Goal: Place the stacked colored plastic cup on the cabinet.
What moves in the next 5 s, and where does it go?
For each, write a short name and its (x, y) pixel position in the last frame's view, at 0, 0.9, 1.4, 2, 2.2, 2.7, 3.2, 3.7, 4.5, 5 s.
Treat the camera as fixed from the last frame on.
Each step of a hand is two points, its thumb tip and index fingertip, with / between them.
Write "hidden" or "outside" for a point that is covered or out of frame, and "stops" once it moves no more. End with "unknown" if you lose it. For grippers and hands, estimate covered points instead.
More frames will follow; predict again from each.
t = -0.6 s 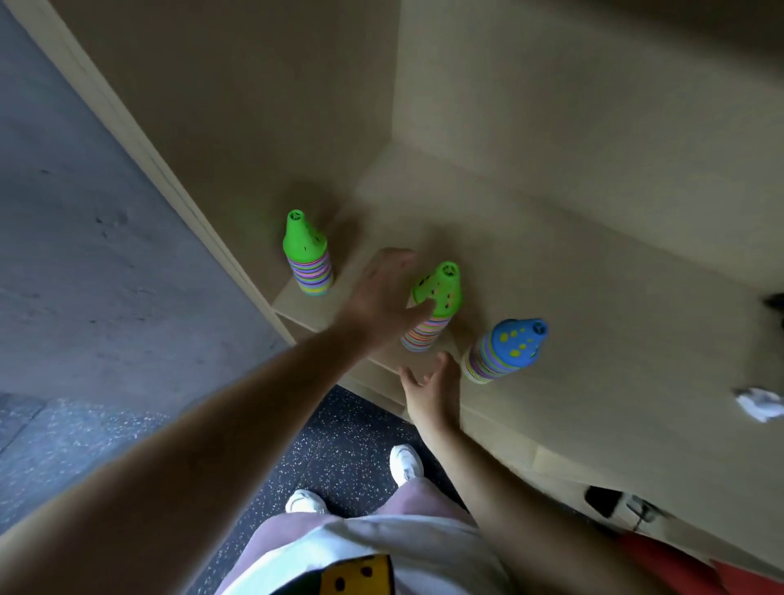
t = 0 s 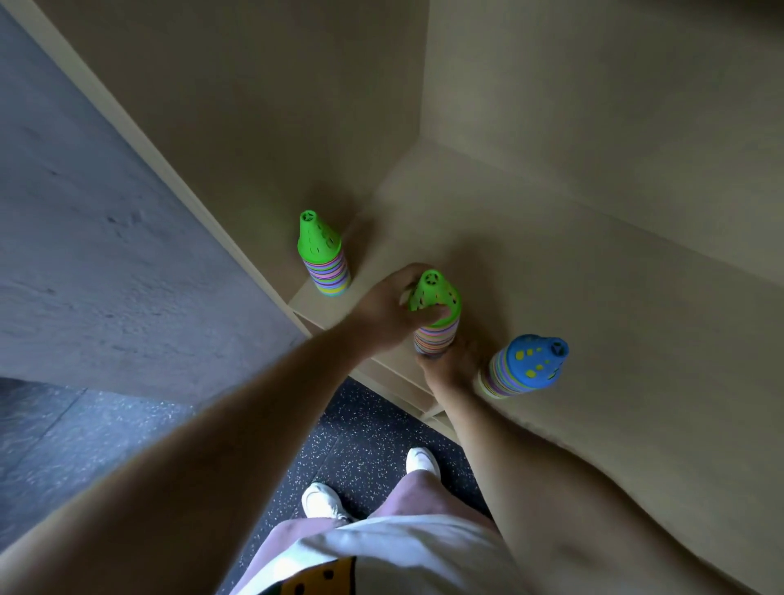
tall stack of colored cones with green top: (435, 314) (346, 165) (270, 118) (295, 179) (291, 176) (296, 182) stops
stack of colored cones with blue top: (523, 366) (523, 366) (523, 366) (523, 366) (523, 366) (523, 366) (523, 366) (507, 354) (408, 98) outside
left hand: (444, 315)/(437, 280) (351, 122)/(322, 80) (274, 49)/(240, 47) (297, 146)/(269, 131) (297, 153)/(262, 127) (399, 253)/(396, 243) (550, 390)/(544, 324) (516, 354)/(514, 325) outside outside
right hand: (416, 352)/(445, 347) (350, 274)/(380, 257) (292, 236)/(320, 219) (311, 267)/(336, 251) (307, 263)/(335, 241) (385, 298)/(389, 295) (492, 415)/(519, 416) (478, 391)/(513, 370) (398, 220)/(428, 196) (241, 82)/(284, 60)

